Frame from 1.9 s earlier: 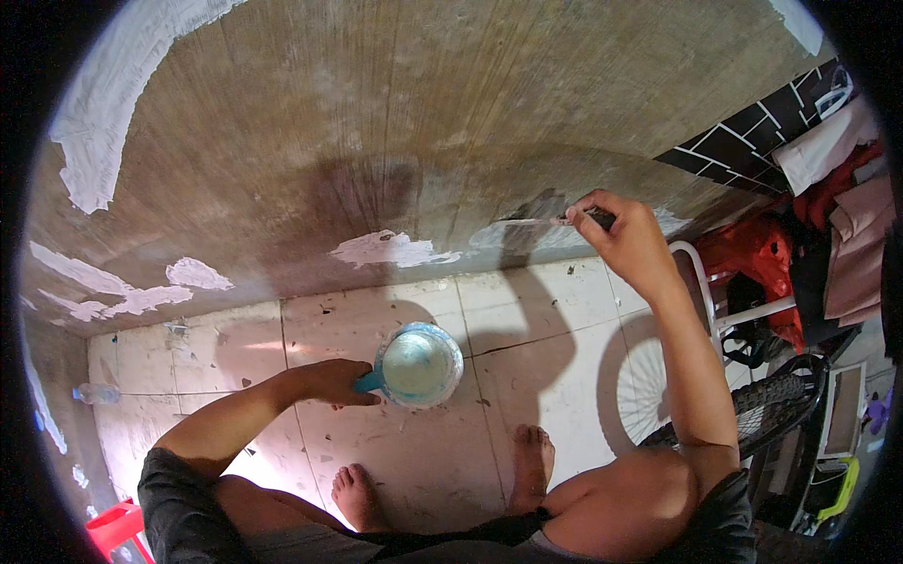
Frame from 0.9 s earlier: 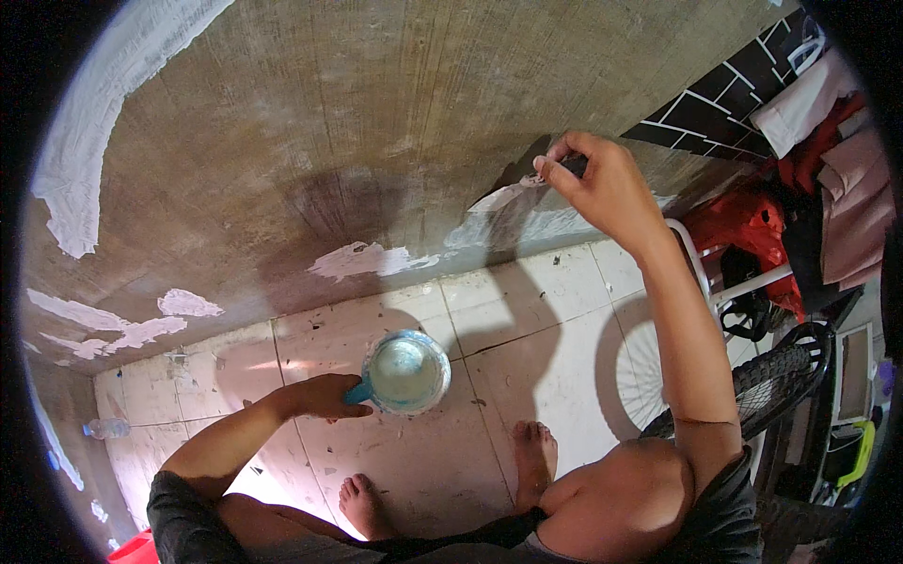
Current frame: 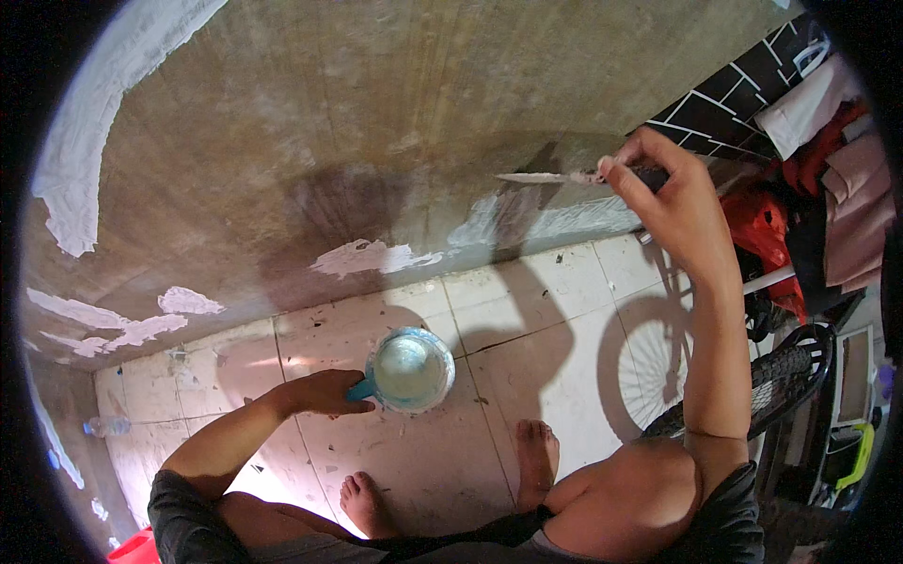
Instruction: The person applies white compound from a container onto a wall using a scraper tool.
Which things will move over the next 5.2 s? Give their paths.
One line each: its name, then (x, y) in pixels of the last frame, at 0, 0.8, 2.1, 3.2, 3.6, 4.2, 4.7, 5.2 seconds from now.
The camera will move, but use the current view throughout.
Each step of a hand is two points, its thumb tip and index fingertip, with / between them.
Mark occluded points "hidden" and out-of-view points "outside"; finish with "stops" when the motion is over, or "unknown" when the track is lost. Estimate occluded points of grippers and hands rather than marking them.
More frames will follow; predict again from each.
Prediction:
blue plastic dipper of compound: (411, 369) (410, 370) (407, 370) (408, 369) (407, 369) (395, 376) stops
metal scraper with black handle: (581, 178) (545, 232) (584, 192) (582, 208) (593, 209) (491, 258) (503, 223) (516, 210)
left hand: (374, 411)/(363, 394) (373, 407)/(360, 394) (370, 410)/(355, 396) (371, 407)/(358, 393) (369, 405)/(358, 393) (361, 411)/(346, 402) stops
right hand: (602, 173)/(611, 173) (559, 231)/(566, 228) (599, 186)/(601, 183) (594, 205)/(597, 200) (613, 206)/(610, 205) (500, 259)/(509, 254) (517, 222)/(523, 216) (532, 207)/(535, 206)

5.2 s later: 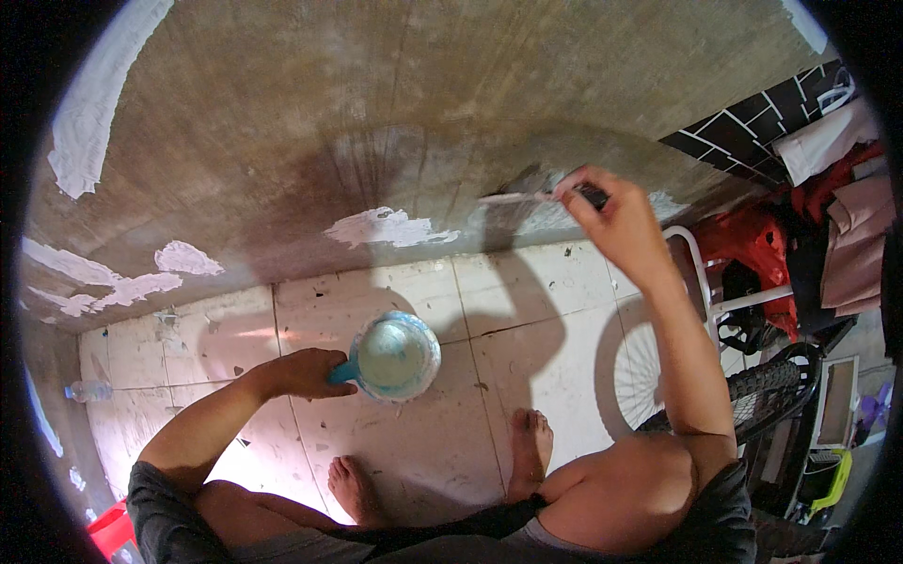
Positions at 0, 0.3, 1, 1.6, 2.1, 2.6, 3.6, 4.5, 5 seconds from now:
metal scraper with black handle: (547, 196) (556, 225) (546, 182) (535, 212) (551, 215) (569, 200) (569, 231) (571, 223) (658, 182)
right hand: (564, 196)/(566, 195) (583, 224)/(578, 216) (580, 188)/(572, 173) (570, 224)/(551, 207) (587, 223)/(574, 209) (597, 220)/(583, 200) (593, 238)/(578, 222) (595, 236)/(583, 220) (685, 205)/(677, 185)

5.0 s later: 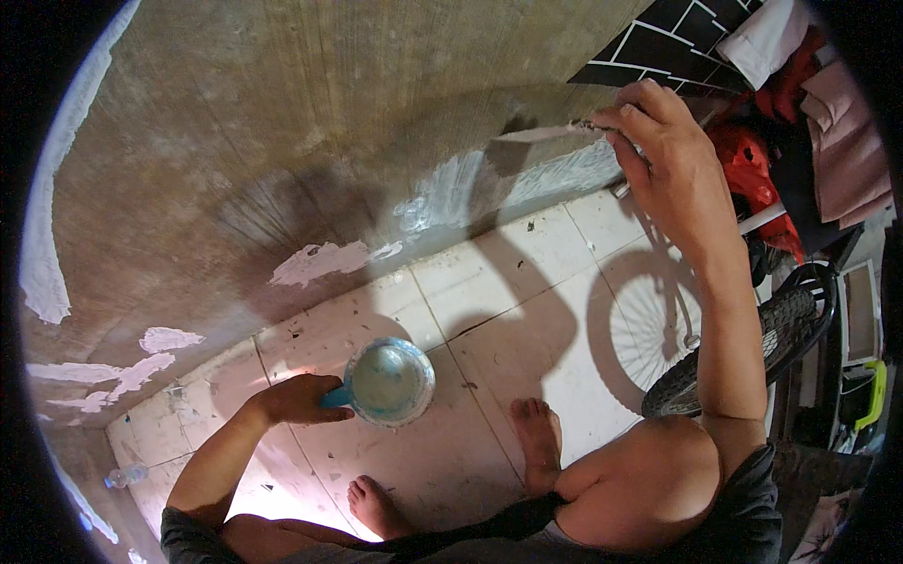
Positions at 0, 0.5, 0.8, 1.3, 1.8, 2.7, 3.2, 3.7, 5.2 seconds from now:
blue plastic dipper of compound: (389, 381) (389, 384) (392, 382) (387, 385) (389, 385) (393, 385) (391, 385) (378, 381) (342, 359)
metal scraper with black handle: (578, 128) (533, 139) (505, 187) (566, 130) (556, 129) (507, 218) (555, 156) (497, 244) (341, 376)
left hand: (353, 417)/(340, 403) (351, 423)/(338, 403) (353, 422)/(340, 400) (350, 422)/(338, 404) (351, 424)/(337, 404) (354, 422)/(338, 409) (354, 423)/(337, 406) (343, 424)/(327, 409) (333, 420)/(325, 408)
right hand: (620, 144)/(602, 124) (575, 156)/(552, 137) (542, 196)/(522, 180) (609, 139)/(589, 119) (599, 137)/(578, 119) (532, 226)/(521, 215) (589, 168)/(577, 151) (531, 242)/(532, 223) (365, 402)/(349, 378)

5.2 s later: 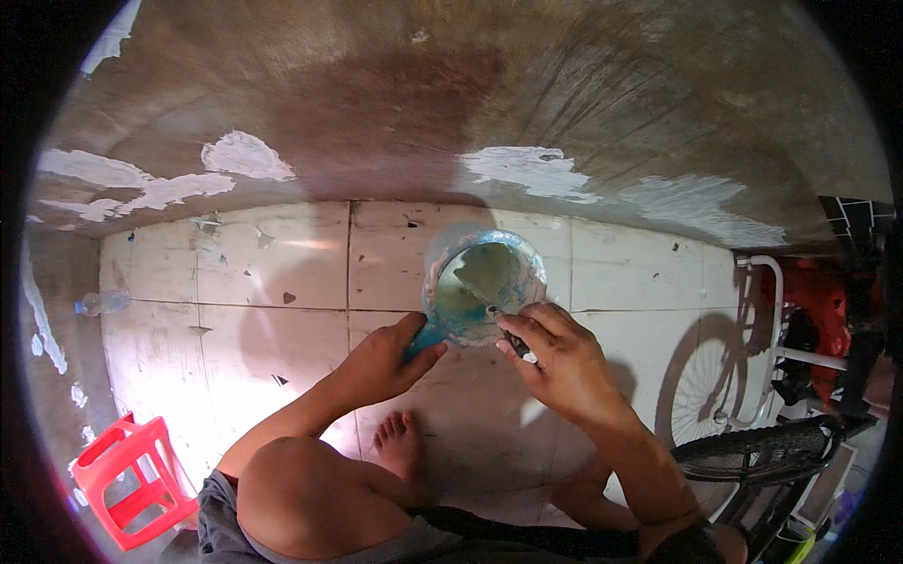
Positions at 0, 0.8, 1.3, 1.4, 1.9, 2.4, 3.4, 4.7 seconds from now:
metal scraper with black handle: (492, 312) (533, 295) (643, 262) (672, 252) (667, 235) (660, 230) (636, 193) (720, 200)
left hand: (442, 353)/(428, 331) (442, 345)/(426, 329) (438, 345)/(419, 344) (437, 347)/(418, 345) (438, 352)/(425, 333) (443, 359)/(426, 349) (445, 356)/(428, 344) (443, 359)/(425, 353)
right hand: (508, 352)/(506, 319) (562, 295)/(560, 285) (693, 266)/(687, 263) (716, 265)/(714, 263) (702, 253)/(699, 249) (689, 225)/(686, 232) (658, 169)/(657, 197) (743, 184)/(738, 201)

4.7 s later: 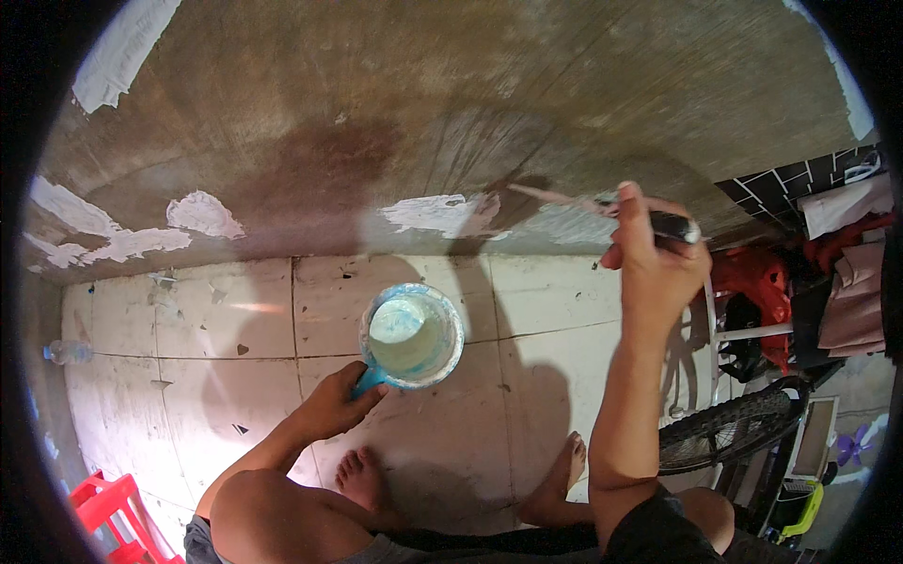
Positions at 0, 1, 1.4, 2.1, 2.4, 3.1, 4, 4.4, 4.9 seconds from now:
blue plastic dipper of compound: (411, 336) (413, 337) (417, 340) (420, 340) (431, 340) (530, 394) (530, 383) stops
metal scraper with black handle: (598, 209) (586, 206) (562, 196) (658, 210) (706, 227) (702, 239) (688, 210) (698, 212) (712, 215)
left hand: (386, 389)/(371, 387) (387, 390)/(371, 388) (392, 392)/(375, 386) (390, 391)/(372, 383) (392, 392)/(372, 381) (505, 490)/(487, 473) (500, 474)/(484, 470) stops
right hand: (616, 190)/(617, 206) (602, 193)/(602, 207) (581, 180)/(583, 196) (683, 188)/(680, 203) (730, 221)/(719, 220) (717, 232)/(711, 237) (714, 205)/(700, 209) (725, 208)/(711, 211) (736, 212)/(723, 213)

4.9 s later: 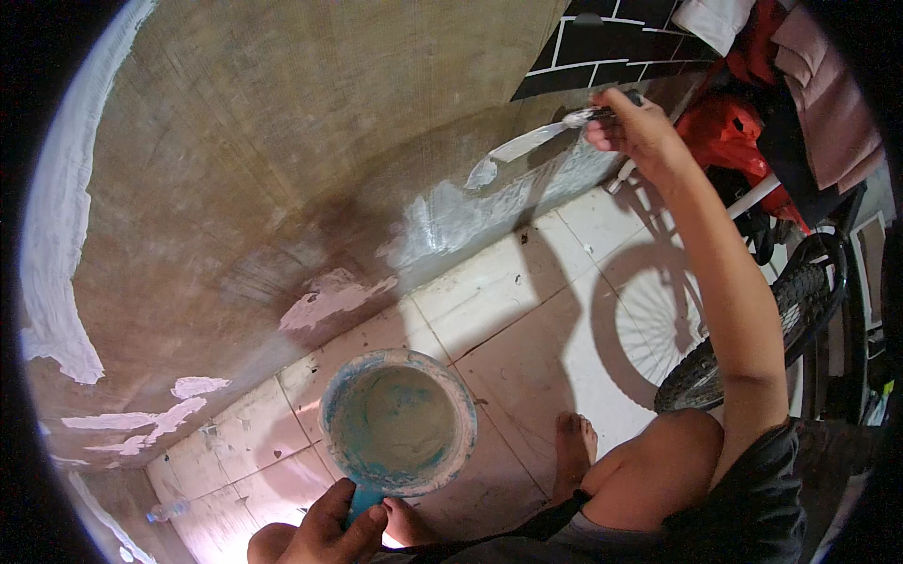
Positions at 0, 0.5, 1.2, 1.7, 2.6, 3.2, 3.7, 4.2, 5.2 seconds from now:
blue plastic dipper of compound: (398, 423) (396, 423) (398, 419) (398, 419) (398, 416) (392, 416) (365, 395) (353, 386) (326, 378)
metal scraper with black handle: (570, 121) (566, 119) (527, 164) (533, 146) (530, 155) (518, 159) (518, 164) (376, 369) (384, 337)
left hand: (376, 508)/(378, 508) (375, 507)/(377, 509) (373, 507)/(370, 505) (376, 506)/(374, 503) (373, 503)/(370, 504) (371, 505)/(367, 504) (364, 490)/(359, 487) (358, 485)/(349, 468) (344, 474)/(342, 469)
right hand: (593, 96)/(586, 108) (590, 92)/(582, 106) (533, 138)/(539, 149) (538, 125)/(546, 136) (531, 133)/(542, 143) (518, 141)/(536, 153) (556, 122)/(567, 120) (417, 391)/(390, 365) (428, 320)/(412, 310)

